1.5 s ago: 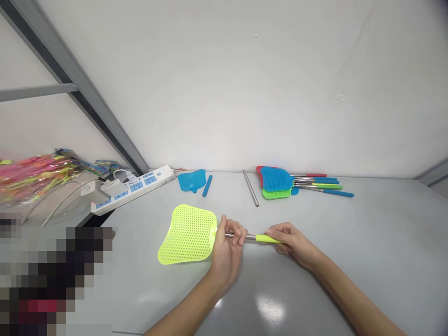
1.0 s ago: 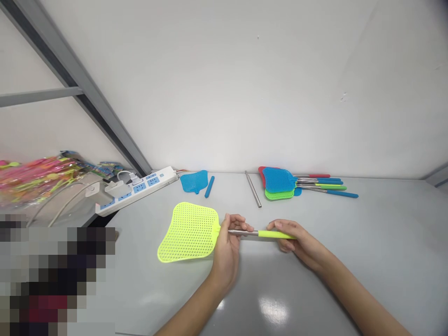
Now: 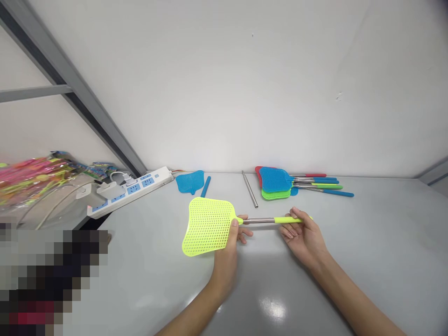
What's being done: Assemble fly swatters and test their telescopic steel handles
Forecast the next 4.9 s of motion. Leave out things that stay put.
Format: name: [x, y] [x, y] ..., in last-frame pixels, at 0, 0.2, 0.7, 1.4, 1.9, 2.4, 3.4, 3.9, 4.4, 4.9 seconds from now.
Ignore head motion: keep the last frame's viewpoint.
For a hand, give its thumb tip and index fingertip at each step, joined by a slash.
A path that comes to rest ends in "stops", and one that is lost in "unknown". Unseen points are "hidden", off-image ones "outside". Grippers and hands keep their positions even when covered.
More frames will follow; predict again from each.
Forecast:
neon yellow telescopic fly swatter: [237, 221] [240, 222] [245, 223] [256, 229] [256, 229] [254, 229] [252, 232] [250, 231] [248, 230] [245, 228]
left hand: [236, 223]/[244, 218] [239, 225]/[247, 219] [244, 225]/[250, 221] [255, 230]/[268, 254] [253, 230]/[270, 241] [256, 231]/[271, 243] [253, 231]/[263, 236] [249, 230]/[258, 234] [247, 228]/[254, 231] [243, 225]/[249, 229]
right hand: [294, 209]/[298, 219] [295, 209]/[302, 221] [282, 214]/[274, 215] [267, 229]/[269, 246] [268, 228]/[263, 238] [267, 227]/[267, 244] [264, 233]/[268, 249] [263, 234]/[273, 248] [264, 233]/[276, 246] [264, 232]/[276, 244]

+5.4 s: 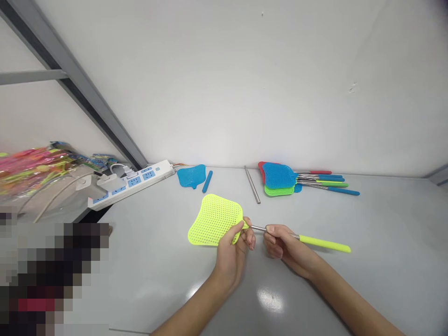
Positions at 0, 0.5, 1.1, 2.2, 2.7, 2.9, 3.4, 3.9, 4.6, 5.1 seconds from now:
neon yellow telescopic fly swatter: [244, 225] [247, 223] [239, 227] [237, 234] [239, 237] [240, 236] [240, 235] [236, 230] [232, 225] [230, 224]
left hand: [244, 222]/[250, 226] [246, 222]/[255, 215] [253, 224]/[260, 249] [254, 226]/[253, 254] [256, 227]/[263, 257] [257, 228]/[262, 252] [256, 228]/[251, 253] [253, 225]/[244, 247] [248, 218]/[240, 240] [246, 216]/[238, 238]
right hand: [268, 228]/[277, 244] [270, 225]/[266, 241] [264, 230]/[264, 251] [263, 233]/[270, 254] [265, 235]/[273, 255] [265, 234]/[274, 253] [266, 234]/[276, 254] [268, 231]/[280, 250] [273, 226]/[284, 243] [275, 225]/[286, 241]

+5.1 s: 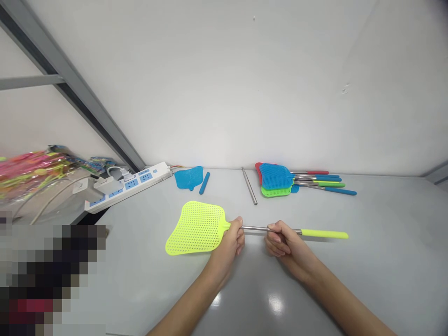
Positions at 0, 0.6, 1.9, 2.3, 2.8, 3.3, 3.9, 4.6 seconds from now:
neon yellow telescopic fly swatter: [226, 226] [223, 224] [220, 217] [219, 221] [219, 225] [218, 223] [204, 221] [204, 225]
left hand: [242, 217]/[233, 239] [238, 217]/[230, 238] [234, 210]/[228, 233] [236, 213]/[230, 236] [243, 217]/[244, 233] [252, 216]/[252, 234] [250, 215]/[253, 237] [251, 218]/[255, 240]
right hand: [271, 226]/[282, 242] [274, 225]/[285, 241] [273, 220]/[280, 233] [274, 221]/[280, 237] [274, 224]/[277, 243] [272, 222]/[273, 241] [257, 221]/[258, 239] [257, 221]/[263, 243]

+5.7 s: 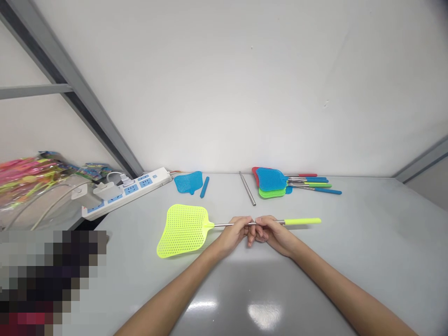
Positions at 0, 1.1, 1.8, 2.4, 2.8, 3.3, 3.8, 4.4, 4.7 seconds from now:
left hand: [253, 218]/[258, 237] [233, 208]/[253, 231] [246, 217]/[257, 234] [247, 222]/[258, 236] [248, 236]/[257, 236] [249, 230]/[255, 235] [252, 217]/[254, 238] stops

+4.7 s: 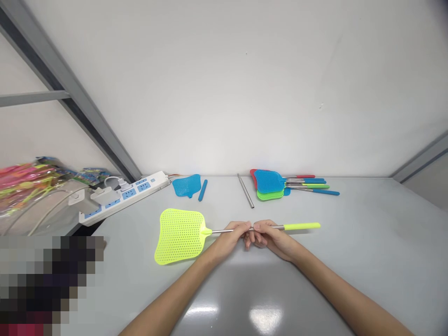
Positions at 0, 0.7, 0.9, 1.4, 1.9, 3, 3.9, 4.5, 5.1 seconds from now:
neon yellow telescopic fly swatter: [206, 231] [207, 227] [205, 225] [202, 223] [204, 223] [193, 231] stops
left hand: [250, 221]/[256, 244] [249, 220]/[246, 240] [247, 220]/[240, 238] [243, 217]/[235, 233] [243, 217]/[236, 234] [252, 223]/[256, 240] [250, 223]/[252, 241] [250, 224]/[253, 241] [250, 225]/[246, 243]
right hand: [255, 227]/[263, 243] [257, 224]/[266, 238] [260, 223]/[268, 236] [263, 221]/[272, 233] [261, 220]/[272, 233] [256, 225]/[261, 242] [257, 222]/[266, 239] [256, 224]/[267, 240] [256, 226]/[268, 240]

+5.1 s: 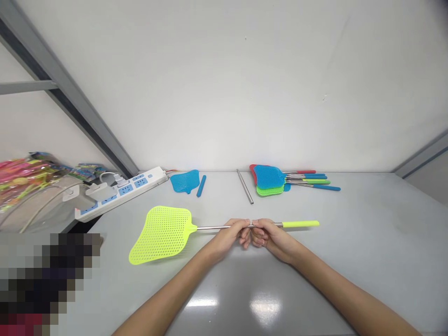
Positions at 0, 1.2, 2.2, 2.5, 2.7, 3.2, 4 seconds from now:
left hand: [249, 220]/[244, 239] [255, 223]/[254, 232] [252, 218]/[247, 235] [253, 218]/[245, 235] [253, 217]/[245, 235] [250, 214]/[241, 230] [245, 214]/[235, 229]
right hand: [255, 222]/[267, 236] [256, 220]/[266, 236] [256, 219]/[267, 231] [257, 219]/[269, 230] [258, 218]/[270, 229] [262, 215]/[273, 224] [263, 215]/[276, 226]

